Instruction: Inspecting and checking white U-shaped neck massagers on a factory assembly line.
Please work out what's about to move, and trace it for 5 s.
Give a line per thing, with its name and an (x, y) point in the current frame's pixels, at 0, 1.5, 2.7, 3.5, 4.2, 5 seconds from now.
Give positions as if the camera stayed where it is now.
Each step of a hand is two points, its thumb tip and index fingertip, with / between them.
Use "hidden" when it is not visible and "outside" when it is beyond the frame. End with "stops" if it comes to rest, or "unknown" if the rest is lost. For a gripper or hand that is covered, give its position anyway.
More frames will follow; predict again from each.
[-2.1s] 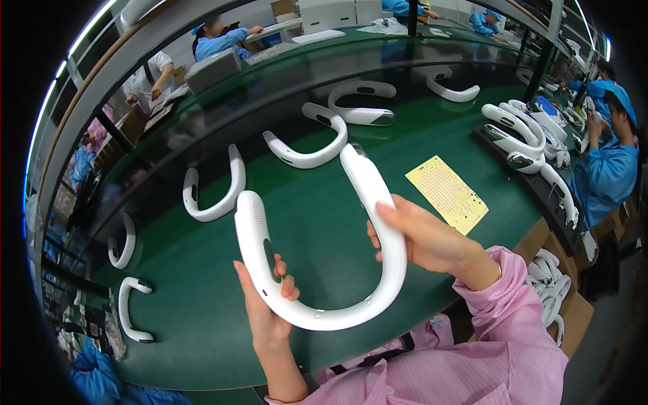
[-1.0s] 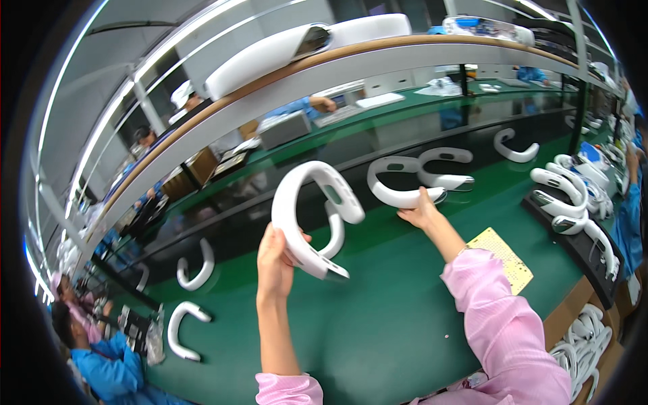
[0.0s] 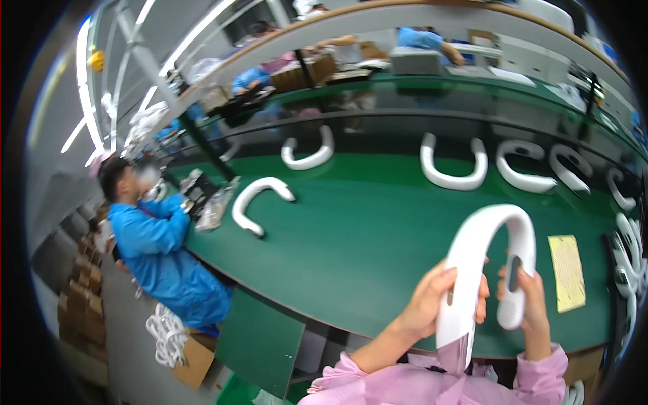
white U-shaped neck massager: (498, 214) (522, 227) (572, 227) (530, 284) (502, 282) (527, 156)
white U-shaped neck massager: (453, 182) (453, 182) (453, 182) (453, 182) (453, 182) (569, 187)
left hand: (456, 264)/(484, 257) (446, 252)/(427, 227) (463, 289)/(468, 256) (422, 229)/(452, 246) (430, 220)/(455, 229) (460, 244)/(464, 236)
right hand: (520, 270)/(508, 261) (525, 300)/(540, 252) (548, 263)/(563, 245) (560, 241)/(530, 250) (535, 241)/(531, 237) (554, 193)/(561, 185)

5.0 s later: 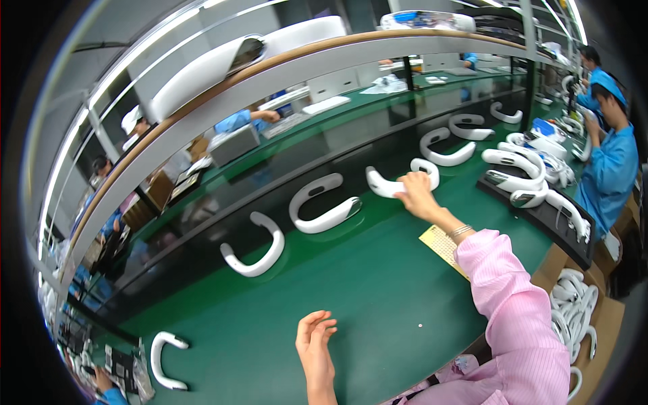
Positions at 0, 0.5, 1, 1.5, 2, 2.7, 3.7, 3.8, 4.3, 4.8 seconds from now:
white U-shaped neck massager: (405, 189) (383, 327) (339, 284) (344, 292) (348, 291) (318, 303) (357, 326) (357, 336) (345, 372) (289, 280)
left hand: (324, 321)/(324, 311) (369, 377)/(354, 344) (301, 347)/(328, 324) (335, 349)/(352, 334) (338, 358)/(351, 341) (302, 330)/(308, 316) (340, 392)/(297, 345) (318, 388)/(294, 341) (262, 335)/(297, 330) (279, 327)/(290, 313)
right hand: (399, 197)/(402, 185) (420, 324)/(402, 269) (408, 294)/(390, 299) (395, 291)/(378, 302) (397, 292)/(378, 301) (399, 333)/(371, 304) (412, 310)/(410, 277) (401, 309)/(394, 274) (396, 261)/(367, 284) (321, 236)/(324, 237)

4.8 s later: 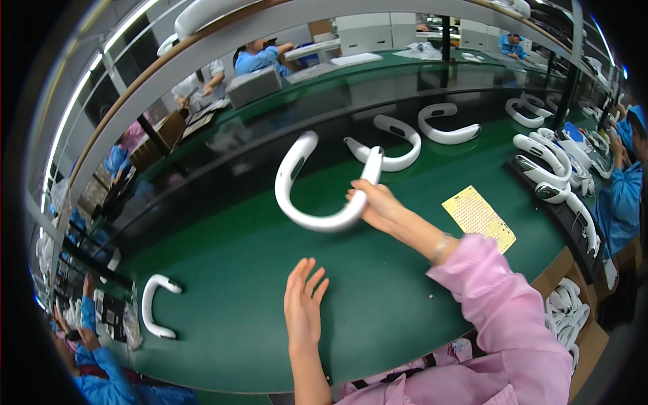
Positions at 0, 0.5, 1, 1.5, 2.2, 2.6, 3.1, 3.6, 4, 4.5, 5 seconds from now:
white U-shaped neck massager: (319, 223) (410, 164) stops
white U-shaped neck massager: (399, 164) (408, 162) (385, 311) (361, 233) (364, 230) (369, 227) (385, 227) (338, 271) (336, 275) (388, 266) (363, 341)
left hand: (295, 275)/(308, 261) (336, 281)/(340, 270) (398, 329)/(382, 281) (315, 312)/(339, 286) (343, 295)/(371, 279) (352, 303)/(375, 282) (359, 313)/(376, 290) (318, 283)/(301, 268) (337, 280)/(351, 275) (330, 336)/(337, 299) (273, 298)/(314, 287)
right hand: (352, 182)/(354, 184) (409, 163)/(407, 157) (416, 317)/(402, 287) (424, 264)/(404, 258) (404, 261)/(389, 271) (402, 264)/(386, 274) (407, 261)/(390, 265) (429, 322)/(408, 272) (398, 328)/(368, 274) (435, 258)/(436, 241) (433, 231)/(409, 243)

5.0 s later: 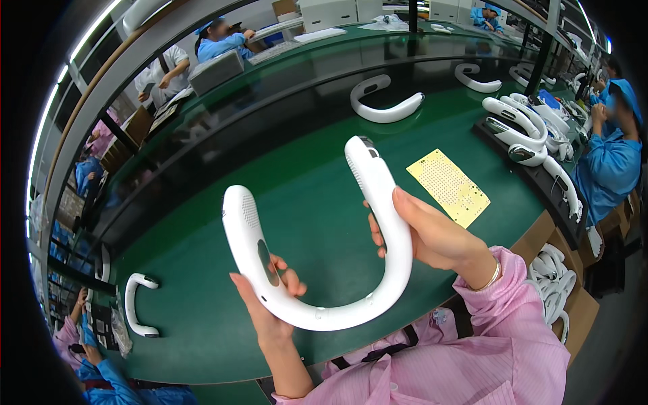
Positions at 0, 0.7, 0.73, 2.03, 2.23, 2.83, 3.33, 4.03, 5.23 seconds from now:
white U-shaped neck massager: (334, 318) (283, 275) (278, 280) (379, 107) stops
white U-shaped neck massager: (131, 302) (131, 302) (131, 302) (130, 304) (133, 295) (293, 214) (294, 234) (308, 231) (302, 224)
yellow sticker sheet: (449, 187) (449, 187) (449, 187) (449, 187) (449, 187) (449, 187) (449, 187) (449, 187) (424, 206)
left hand: (230, 279)/(274, 264) (275, 259)/(279, 244) (273, 263)/(274, 248) (150, 322)/(150, 339) (157, 318)/(157, 327) (261, 298)/(245, 281) (337, 327)/(316, 312) (338, 324)/(319, 311) (427, 224)/(427, 218)
right hand: (394, 191)/(370, 208) (350, 248)/(344, 219) (354, 260)/(338, 230) (309, 188)/(290, 179) (295, 236)/(281, 228) (323, 305)/(315, 269) (338, 316)/(328, 302) (394, 249)/(389, 227) (438, 246)/(439, 229)

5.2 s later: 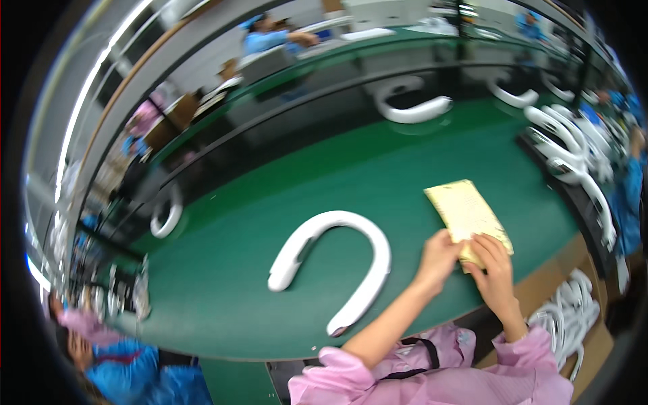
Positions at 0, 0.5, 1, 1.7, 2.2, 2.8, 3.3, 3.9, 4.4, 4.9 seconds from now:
white U-shaped neck massager: (344, 219) (344, 219) (344, 219) (344, 219) (344, 219) (344, 219) (344, 219) (391, 222) (573, 344) (554, 341)
left hand: (467, 237)/(468, 231) (468, 244)/(467, 237) (468, 242)/(466, 235) (469, 240)/(469, 238) (466, 238)/(468, 234) (434, 306)/(433, 291) (413, 335)/(413, 328) (382, 335)/(376, 313) (431, 340)/(442, 331) (351, 320)/(355, 309)
right hand: (474, 260)/(478, 243) (477, 241)/(477, 233) (472, 237)/(474, 231) (474, 239)/(474, 233) (471, 239)/(472, 233) (380, 299)/(376, 292) (381, 316)/(368, 304) (451, 273)/(458, 242) (555, 348)/(561, 341) (558, 345)/(554, 351)

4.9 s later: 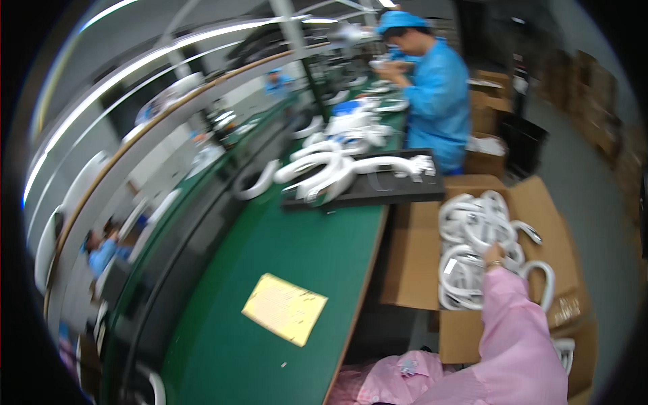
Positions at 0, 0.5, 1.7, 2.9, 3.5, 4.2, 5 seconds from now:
white U-shaped neck massager: (157, 387) (157, 387) (211, 355) outside outside outside outside
right hand: (494, 247)/(497, 252) (450, 240)/(446, 232) (235, 382)/(209, 347) outside/(255, 398) outside outside outside/(280, 398)

